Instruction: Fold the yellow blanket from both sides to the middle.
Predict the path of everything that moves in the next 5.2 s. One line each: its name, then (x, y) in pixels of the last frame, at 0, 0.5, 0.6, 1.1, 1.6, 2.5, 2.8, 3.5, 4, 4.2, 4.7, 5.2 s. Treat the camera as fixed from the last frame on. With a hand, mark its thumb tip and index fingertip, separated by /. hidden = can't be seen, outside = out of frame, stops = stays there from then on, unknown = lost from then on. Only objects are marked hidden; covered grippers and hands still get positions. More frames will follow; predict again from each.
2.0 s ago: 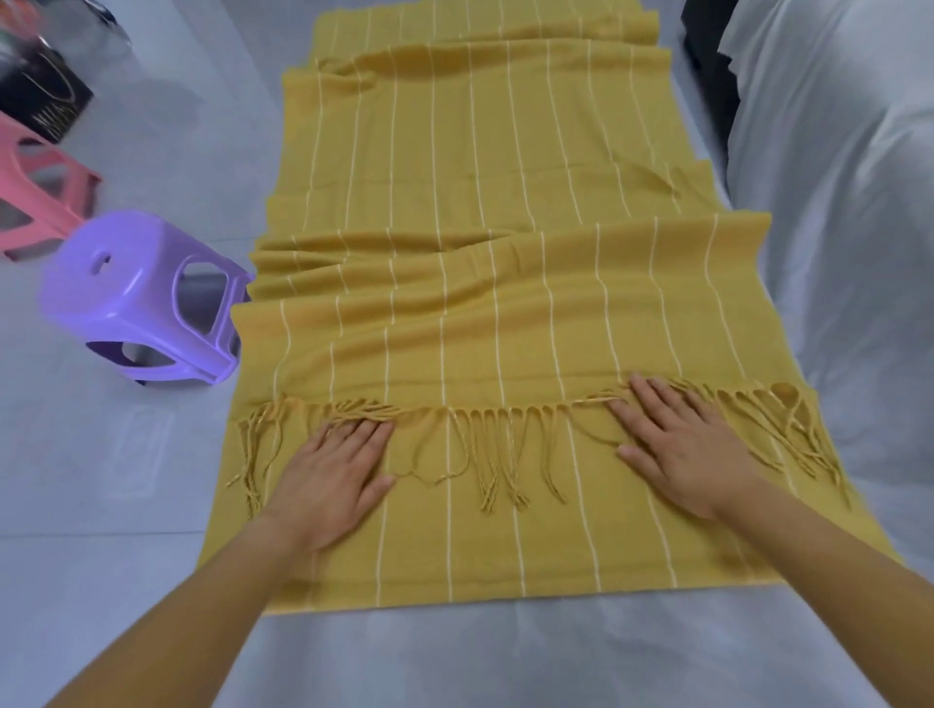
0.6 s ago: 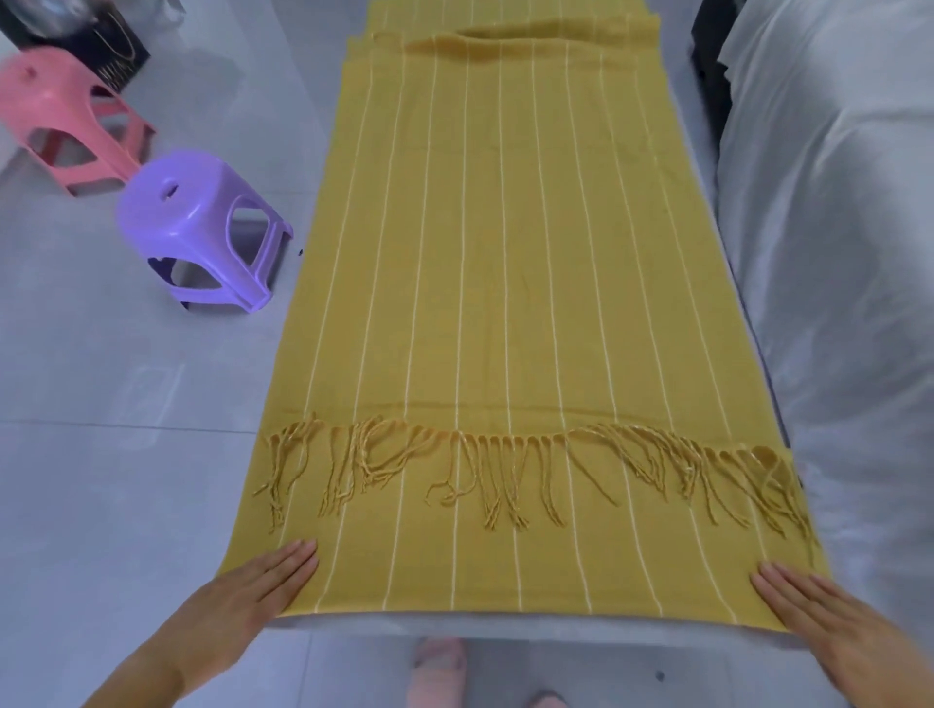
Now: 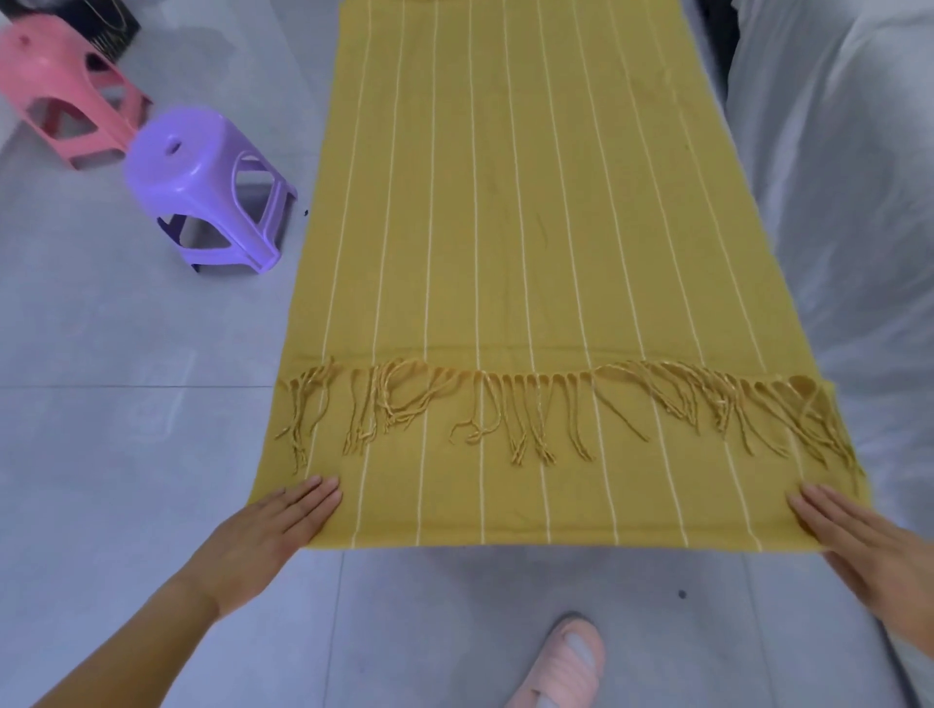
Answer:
yellow striped fringed blanket: (525, 270) (530, 281) (528, 283) (532, 291) (532, 277) (542, 79) (526, 102) (514, 141) (515, 141) (520, 146) (517, 154) (512, 138)
left hand: (279, 527)/(329, 485) (320, 532)/(321, 470) (323, 531)/(323, 467) (330, 559)/(320, 466) (305, 534)/(322, 470) (266, 294)/(283, 270) (325, 236)/(308, 199) (343, 250)/(334, 219) (360, 234)/(345, 196) (411, 283)/(376, 251) (350, 317)/(309, 305) (475, 286)/(446, 257)
right hand: (809, 544)/(778, 498) (757, 560)/(771, 473) (753, 564)/(762, 474) (744, 555)/(735, 471) (775, 536)/(745, 476) (858, 220)/(818, 194) (750, 209)/(725, 185) (708, 202)/(697, 198) (681, 219)/(709, 182) (637, 272)/(639, 240) (698, 301)/(721, 277) (731, 296)/(756, 285)

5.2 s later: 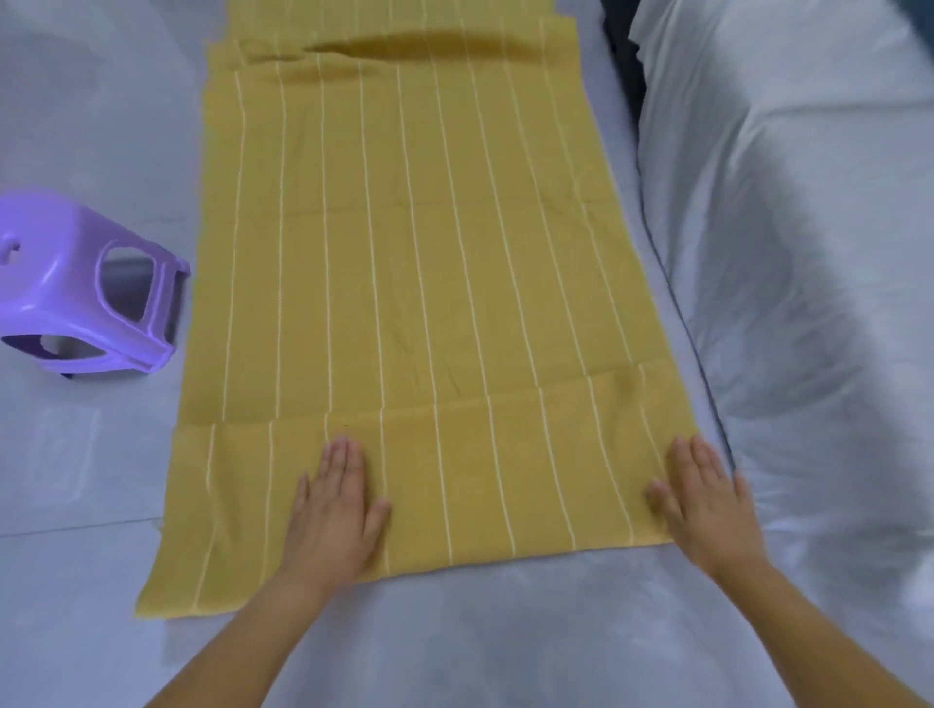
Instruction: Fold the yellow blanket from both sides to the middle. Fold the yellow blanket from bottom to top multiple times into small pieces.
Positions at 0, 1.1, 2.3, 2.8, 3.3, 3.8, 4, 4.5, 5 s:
yellow striped fringed blanket: (416, 299) (536, 258) (453, 296) (422, 286) (352, 289) (336, 291) (353, 291) (354, 301) (386, 298)
left hand: (386, 492)/(352, 440) (682, 358)/(690, 356) (558, 423)/(545, 372) (274, 475)/(250, 434) (232, 444)/(221, 420) (213, 496)/(215, 491) (193, 525)/(173, 530) (243, 498)/(209, 467) (309, 472)/(284, 418)
right hand: (657, 480)/(680, 440) (667, 398)/(699, 369) (624, 452)/(644, 417) (337, 453)/(364, 402) (210, 431)/(227, 417) (199, 415)/(226, 418) (228, 433)/(232, 421) (238, 477)/(239, 435) (355, 439)/(382, 390)

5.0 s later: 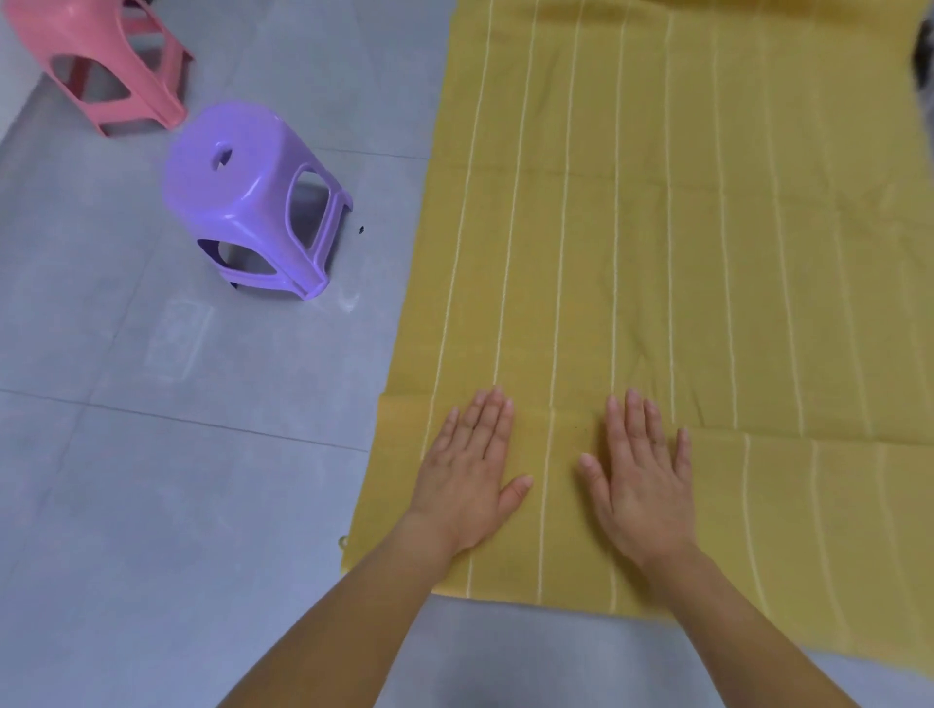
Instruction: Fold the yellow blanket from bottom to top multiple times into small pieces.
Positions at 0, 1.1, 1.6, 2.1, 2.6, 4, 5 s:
yellow striped fringed blanket: (664, 299) (695, 323) (709, 323) (702, 425) (724, 481) (713, 340) (706, 364)
left hand: (528, 471)/(500, 403) (493, 593)/(504, 511) (401, 555)/(461, 511) outside outside (539, 493)/(517, 432) (478, 608)/(484, 541)
right hand: (588, 451)/(617, 400) (923, 655)/(897, 578) outside/(929, 581) outside outside (870, 526)/(876, 467) (880, 700)/(842, 633)

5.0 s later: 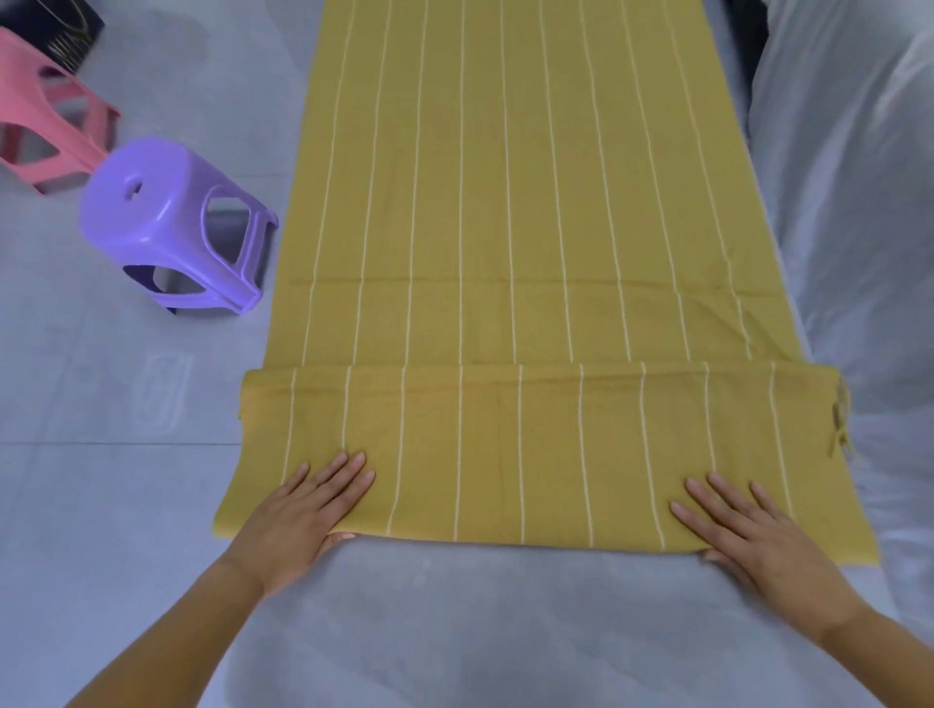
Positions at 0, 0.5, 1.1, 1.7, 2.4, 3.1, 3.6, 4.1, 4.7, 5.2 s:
yellow striped fringed blanket: (525, 277) (522, 321) (530, 370) (524, 350) (534, 235) (531, 233) (531, 250) (536, 275) (528, 273) (522, 314)
left hand: (356, 526)/(365, 471) (336, 650)/(358, 588) outside/(349, 639) outside/(316, 610) (299, 398)/(303, 330) (405, 385)/(358, 324) (424, 459)/(403, 386) (383, 480)/(389, 421) (355, 518)/(378, 475) (259, 655)/(329, 587)
right hand: (704, 540)/(676, 492) (751, 682)/(710, 624) outside/(719, 667) outside/(773, 664) (823, 390)/(803, 359) (683, 381)/(699, 315) (633, 471)/(643, 392) (691, 489)/(673, 436) (729, 537)/(707, 482) (834, 659)/(781, 575)

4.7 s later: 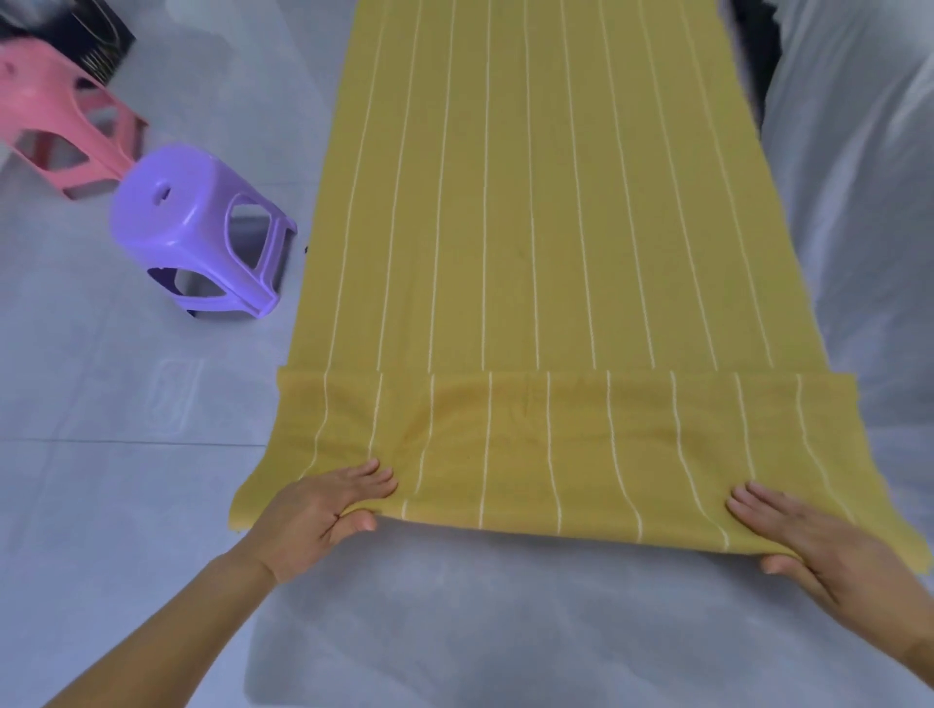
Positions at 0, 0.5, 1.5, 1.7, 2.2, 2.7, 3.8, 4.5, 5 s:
yellow striped fringed blanket: (552, 277) (550, 314) (555, 227) (554, 229) (555, 245) (570, 243) (543, 297) (571, 395) (564, 331)
left hand: (379, 513)/(401, 472) (297, 637)/(358, 577) (423, 368)/(379, 293) (427, 430)/(384, 347) (421, 479)/(403, 384) (417, 433)/(414, 390) (360, 531)/(401, 497) (311, 688)/(378, 611) (349, 448)/(343, 362)
right hand: (750, 541)/(727, 486) (863, 661)/(806, 576) (707, 381)/(722, 288) (702, 435)/(716, 339) (670, 500)/(664, 428) (698, 466)/(675, 414) (735, 562)/(699, 517) outside/(877, 643) (825, 460)/(788, 414)

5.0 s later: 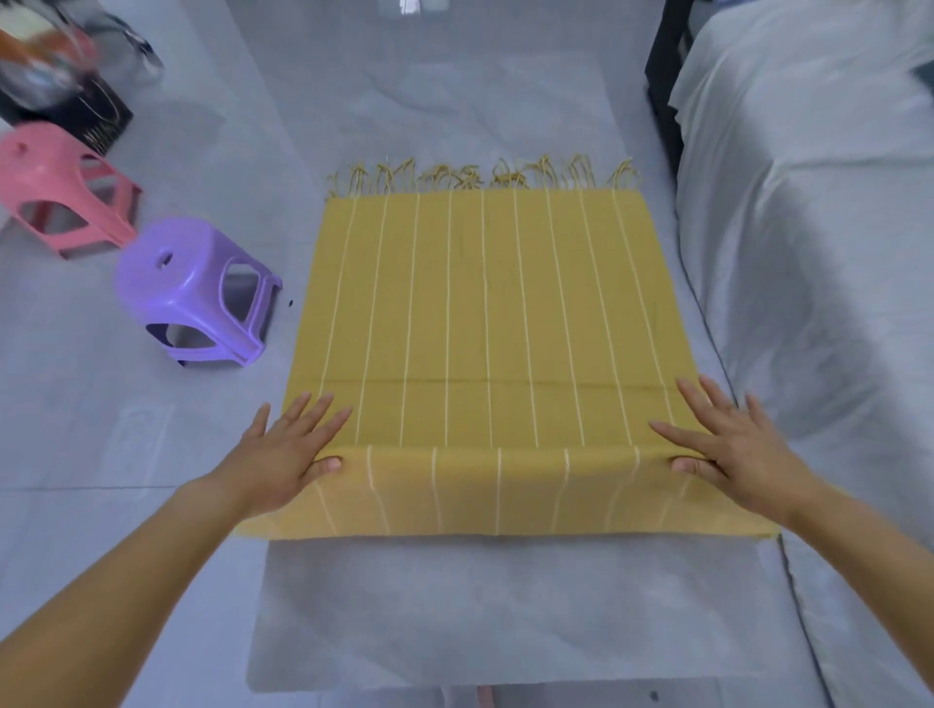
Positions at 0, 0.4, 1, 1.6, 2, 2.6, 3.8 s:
yellow striped fringed blanket: (493, 372) (488, 355) (492, 351) (493, 355) (494, 371) (506, 519) (509, 427)
left hand: (341, 460)/(335, 399) (371, 386)/(346, 330) (426, 446)/(407, 395) (373, 534)/(387, 460) (304, 545)/(375, 479) outside/(363, 677) (402, 488)/(392, 424)
right hand: (665, 454)/(651, 426) (617, 374)/(625, 351) (567, 431)/(582, 386) (619, 533)/(607, 468) (690, 557)/(619, 486) outside/(667, 659) (616, 516)/(612, 437)

